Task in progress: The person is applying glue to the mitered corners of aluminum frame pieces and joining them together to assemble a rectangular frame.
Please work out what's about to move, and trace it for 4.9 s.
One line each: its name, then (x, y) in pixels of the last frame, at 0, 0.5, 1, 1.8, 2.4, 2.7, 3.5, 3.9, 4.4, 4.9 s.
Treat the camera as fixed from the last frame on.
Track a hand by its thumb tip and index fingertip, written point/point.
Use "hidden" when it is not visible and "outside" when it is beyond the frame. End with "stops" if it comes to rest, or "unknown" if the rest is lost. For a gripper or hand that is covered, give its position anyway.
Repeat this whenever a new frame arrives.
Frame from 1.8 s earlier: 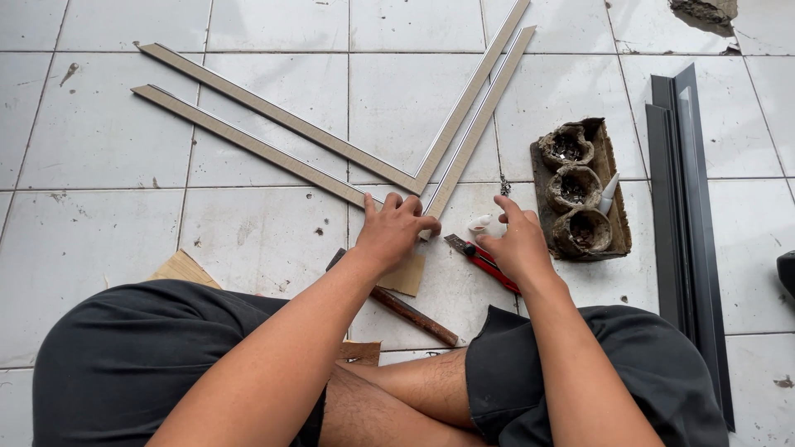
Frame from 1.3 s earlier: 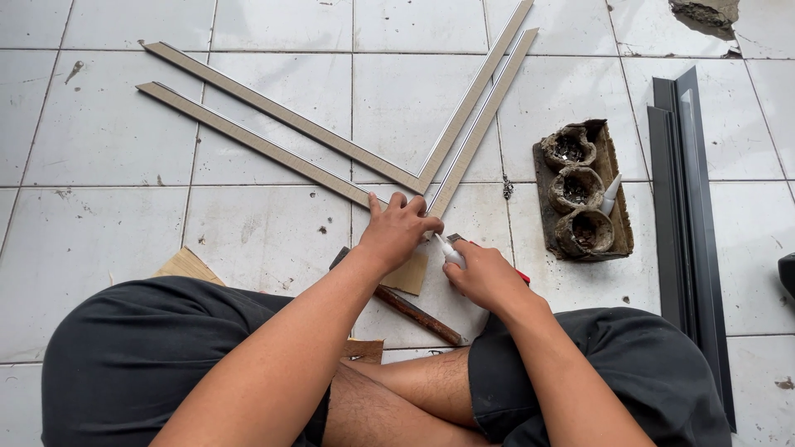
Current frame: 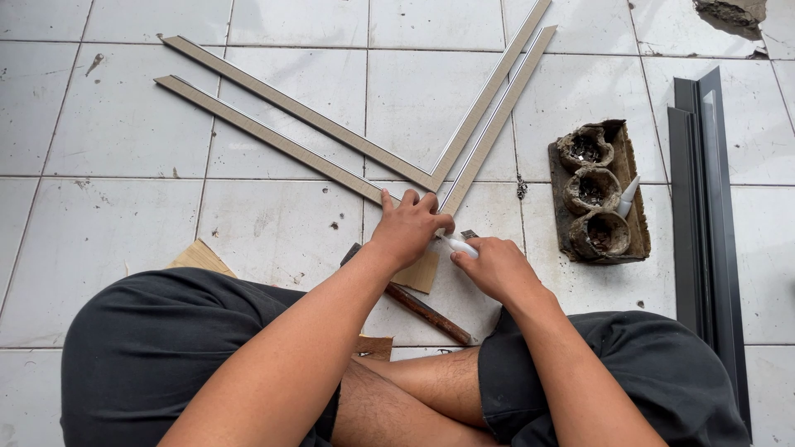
L-shaped beige frame half: (355, 185) (357, 186) (358, 184) (360, 186) (359, 187) (359, 187) (359, 187) (360, 188) (361, 188) (373, 217)
small white glue bottle: (461, 247) (462, 247) (481, 245) (503, 221) stops
left hand: (430, 231)/(443, 232) (430, 232)/(442, 232) (429, 231)/(443, 230) (432, 233)/(448, 227) (433, 233)/(448, 226) (431, 232)/(447, 227) (436, 238)/(447, 227) (438, 238)/(451, 208) (435, 233)/(431, 212) (462, 267)/(461, 233)
right hand: (461, 259)/(463, 256) (458, 259)/(463, 257) (475, 253)/(478, 251) (525, 235)/(523, 207) (449, 274)/(448, 244) (454, 267)/(452, 265) (454, 254)/(465, 279) (455, 259)/(463, 280) (464, 248)/(461, 248) (501, 222)/(461, 232)

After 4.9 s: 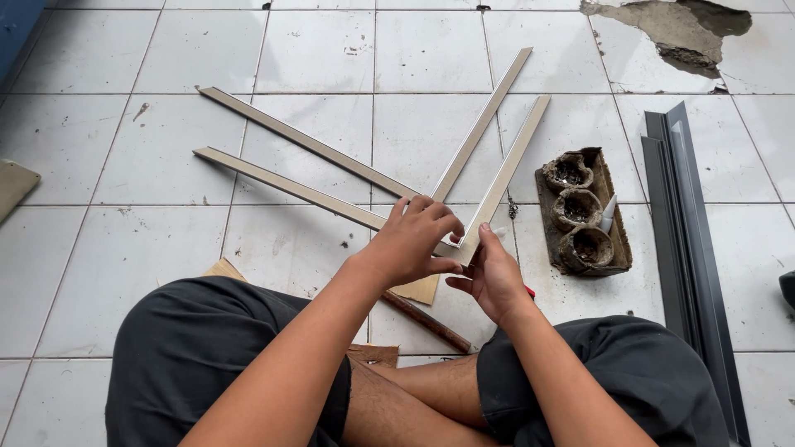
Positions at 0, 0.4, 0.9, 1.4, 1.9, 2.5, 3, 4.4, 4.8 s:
L-shaped beige frame half: (375, 222) (375, 247) (376, 263) (374, 250) (423, 173) (421, 140) (400, 150) (419, 159) (421, 159)
small white glue bottle: (495, 233) (495, 233) (495, 233) (495, 233) (495, 233) (495, 233) hidden (478, 237) (478, 235)
left hand: (455, 264)/(453, 234) (374, 293)/(371, 295) (384, 272)/(376, 277) (400, 281)/(380, 262) (433, 221)/(428, 175) (434, 229)/(431, 152) (430, 230)/(430, 201) (436, 231)/(442, 212) (438, 233)/(444, 214)
right hand: (488, 225)/(454, 237) (490, 259)/(445, 267) (480, 273)/(448, 284) (460, 276)/(457, 290) (464, 265)/(467, 247) (450, 231)/(455, 204) (495, 236)/(493, 207) (466, 241)/(462, 239) (464, 238)/(464, 246)

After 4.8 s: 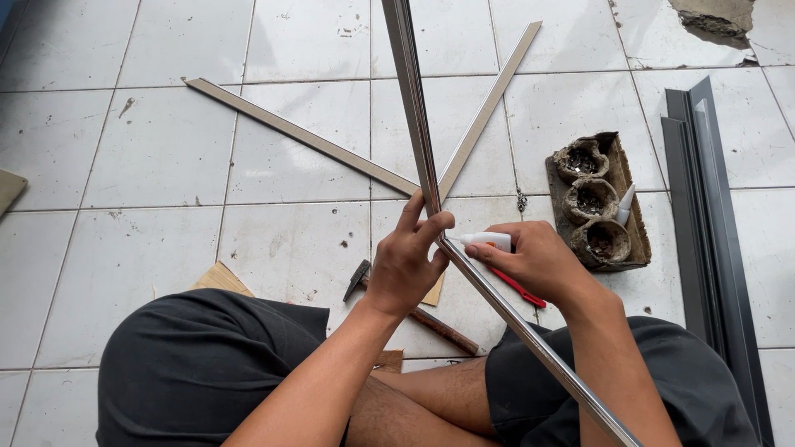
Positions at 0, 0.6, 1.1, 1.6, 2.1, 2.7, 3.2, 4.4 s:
L-shaped beige frame half: (425, 164) (425, 163) (427, 165) (426, 166) (426, 166) (415, 162) (392, 162) (440, 179)
small white glue bottle: (488, 241) (488, 241) (490, 243) (489, 244) (493, 241) (508, 231) hidden hidden
left hand: (445, 242)/(451, 225) (444, 243)/(451, 226) (443, 245)/(452, 226) (443, 244)/(452, 225) (443, 245)/(452, 225) (439, 245)/(446, 221) (432, 246)/(433, 212) (450, 265)/(452, 216)
right hand: (474, 252)/(474, 258) (473, 252)/(475, 264) (474, 251)/(474, 260) (474, 254)/(475, 262) (477, 249)/(476, 257) (504, 245)/(499, 227) (501, 257)/(490, 212) (475, 229)/(478, 218)

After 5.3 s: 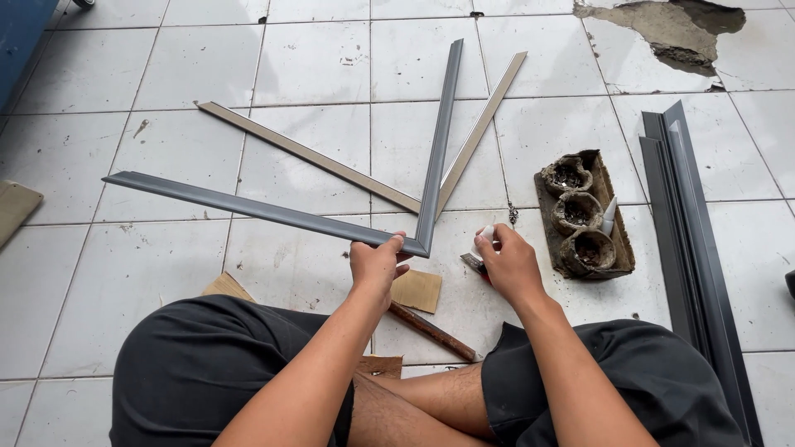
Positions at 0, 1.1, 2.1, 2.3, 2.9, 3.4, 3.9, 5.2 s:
L-shaped beige frame half: (338, 228) (340, 229) (341, 229) (341, 230) (340, 225) (340, 226) (340, 225) (428, 192)
small white glue bottle: (488, 233) (448, 257) (451, 262) (451, 262) (502, 233) (503, 252) stops
left hand: (398, 245)/(380, 243) (400, 241)/(382, 243) (401, 244)/(383, 244) (400, 244)/(383, 243) (400, 240)/(382, 239) (401, 241)/(379, 241) (400, 238)/(378, 239) (424, 223)/(445, 215)
right hand: (476, 244)/(477, 241) (437, 263)/(440, 263) (438, 267)/(449, 277) (439, 268)/(450, 280) (494, 240)/(495, 231) (519, 249)/(526, 219) (445, 268)/(426, 237) (450, 245)/(462, 237)

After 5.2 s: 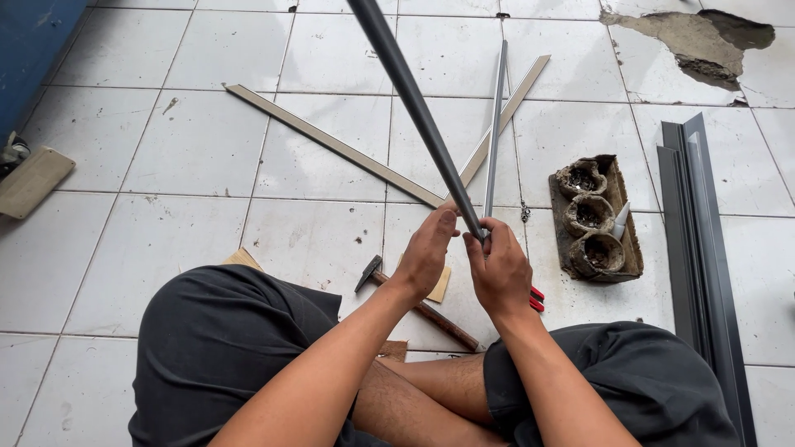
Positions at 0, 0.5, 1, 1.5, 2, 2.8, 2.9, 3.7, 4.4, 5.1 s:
L-shaped beige frame half: (452, 180) (564, 218) (532, 202) (411, 178) (449, 156) (434, 156) (427, 160) (350, 186) (452, 168) (487, 87)
L-shaped beige frame half: (385, 173) (385, 173) (385, 173) (385, 173) (385, 173) (384, 144) (362, 138) (297, 136) stops
left hand: (449, 206)/(467, 202) (428, 200)/(429, 207) (435, 212)/(432, 207) (421, 196)/(424, 197) (454, 255)/(454, 248) (426, 200)/(422, 191) (383, 198)/(384, 184) (296, 163)/(278, 152) (430, 236)/(433, 189) (410, 228)/(413, 197)
right hand: (470, 233)/(481, 227) (521, 230)/(508, 218) (501, 228)/(487, 222) (478, 228)/(469, 217) (500, 213)/(491, 204) (493, 211)/(481, 200) (491, 212)/(477, 203) (497, 230)/(472, 226) (480, 256)/(419, 289) (478, 223)/(464, 221)

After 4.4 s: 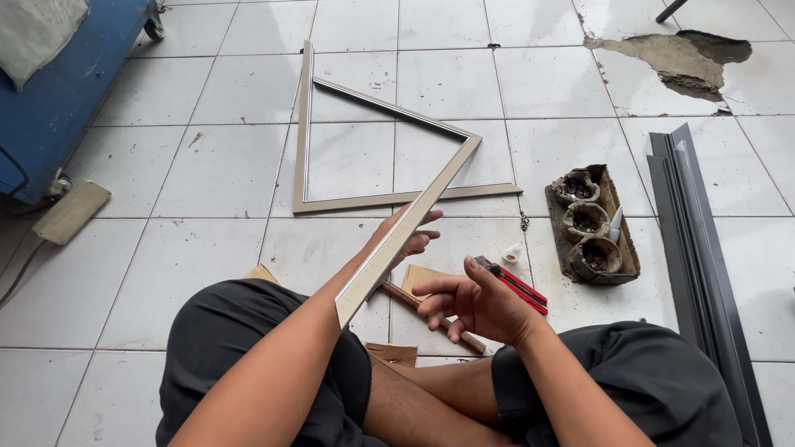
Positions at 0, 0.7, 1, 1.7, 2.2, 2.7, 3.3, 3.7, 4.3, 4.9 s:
L-shaped beige frame half: (445, 178) (473, 104) (474, 95) (469, 98) stops
L-shaped beige frame half: (302, 161) (302, 161) (301, 143) (266, 147) (243, 150) (250, 155) (253, 156) stops
left hand: (427, 240)/(428, 198) (410, 236)/(412, 208) (402, 226)/(397, 191) (392, 236)/(410, 214) (395, 240)/(414, 236) (407, 252)/(430, 247) (411, 254)/(430, 245) (417, 256)/(431, 245) (417, 251)/(431, 242) (426, 253)/(436, 241)
right hand: (471, 253)/(418, 288) (472, 228)/(460, 228) (470, 229)/(461, 231) (454, 240)/(470, 217) (458, 247)/(467, 224) (462, 252)/(462, 239) (461, 248)/(468, 234) (459, 252)/(462, 236) (461, 254)/(460, 240) (459, 258)/(459, 244)

